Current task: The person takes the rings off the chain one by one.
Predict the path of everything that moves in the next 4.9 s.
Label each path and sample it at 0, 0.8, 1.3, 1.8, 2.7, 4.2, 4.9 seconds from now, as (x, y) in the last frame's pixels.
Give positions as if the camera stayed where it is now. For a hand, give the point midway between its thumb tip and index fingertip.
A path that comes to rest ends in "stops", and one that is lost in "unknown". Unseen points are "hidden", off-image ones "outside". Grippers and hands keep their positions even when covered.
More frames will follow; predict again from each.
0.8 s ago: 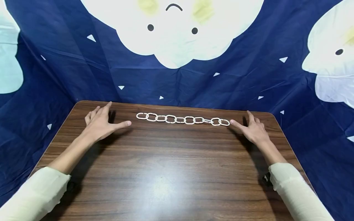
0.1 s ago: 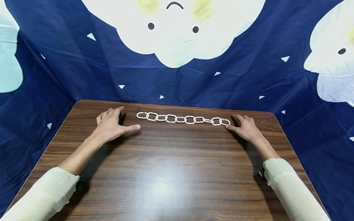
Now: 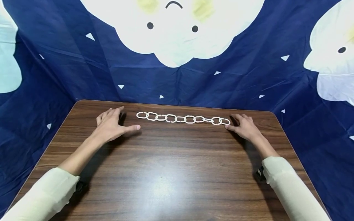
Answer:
left hand: (125, 116) (129, 118) (136, 121) (141, 124) (155, 123) (181, 123) (185, 118)

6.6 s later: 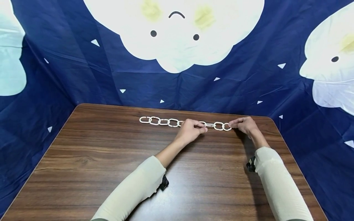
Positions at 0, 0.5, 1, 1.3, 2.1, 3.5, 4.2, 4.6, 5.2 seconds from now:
white plastic oval ring: (227, 126) (227, 127) (227, 127) (227, 127) (227, 128) (220, 127) (220, 129) (216, 130) (214, 130)
left hand: (202, 129) (207, 132) (208, 133) (210, 132) (212, 129) (212, 127) (209, 127) stops
right hand: (225, 125) (225, 125) (225, 125) (225, 125) (225, 125) (216, 125) (218, 127) (213, 128) (209, 129)

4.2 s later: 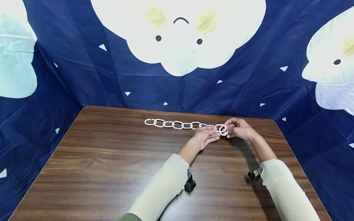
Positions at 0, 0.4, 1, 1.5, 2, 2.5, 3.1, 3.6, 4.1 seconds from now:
white plastic oval ring: (223, 131) (219, 132) (218, 132) (218, 132) (219, 135) (226, 134) (233, 125) stops
white plastic oval ring: (220, 128) (217, 128) (217, 127) (217, 126) (217, 127) (219, 129) (221, 132) (222, 135) (221, 136)
right hand: (221, 129) (216, 130) (213, 131) (213, 131) (214, 132) (222, 131) (234, 125) stops

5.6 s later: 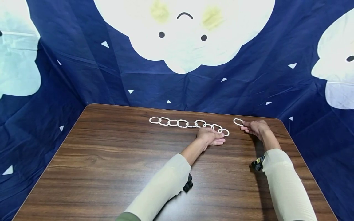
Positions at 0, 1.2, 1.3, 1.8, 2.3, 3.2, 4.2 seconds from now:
left hand: (219, 135) (219, 135) (219, 135) (216, 128) (213, 122) (210, 124) (208, 125)

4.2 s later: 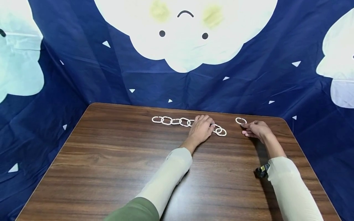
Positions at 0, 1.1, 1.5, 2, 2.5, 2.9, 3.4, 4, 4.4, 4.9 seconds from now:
white plastic oval ring: (221, 132) (216, 133) (216, 133) (216, 130) (218, 124) (220, 122) (218, 122) (220, 120) (222, 122) (231, 126)
right hand: (239, 126) (216, 131) (215, 131) (217, 130) (217, 126) (218, 122) (217, 122) (219, 121) (221, 123) (229, 127)

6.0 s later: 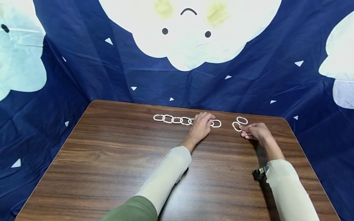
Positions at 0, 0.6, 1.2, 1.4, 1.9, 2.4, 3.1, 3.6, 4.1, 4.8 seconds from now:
left hand: (209, 119) (208, 117) (202, 119) (202, 120) (205, 122) (204, 119) (204, 122) (203, 123) (201, 124) (200, 126)
right hand: (236, 129) (236, 128) (237, 127) (238, 127) (237, 127) (236, 127) (237, 127) (235, 127) (222, 127) (210, 130)

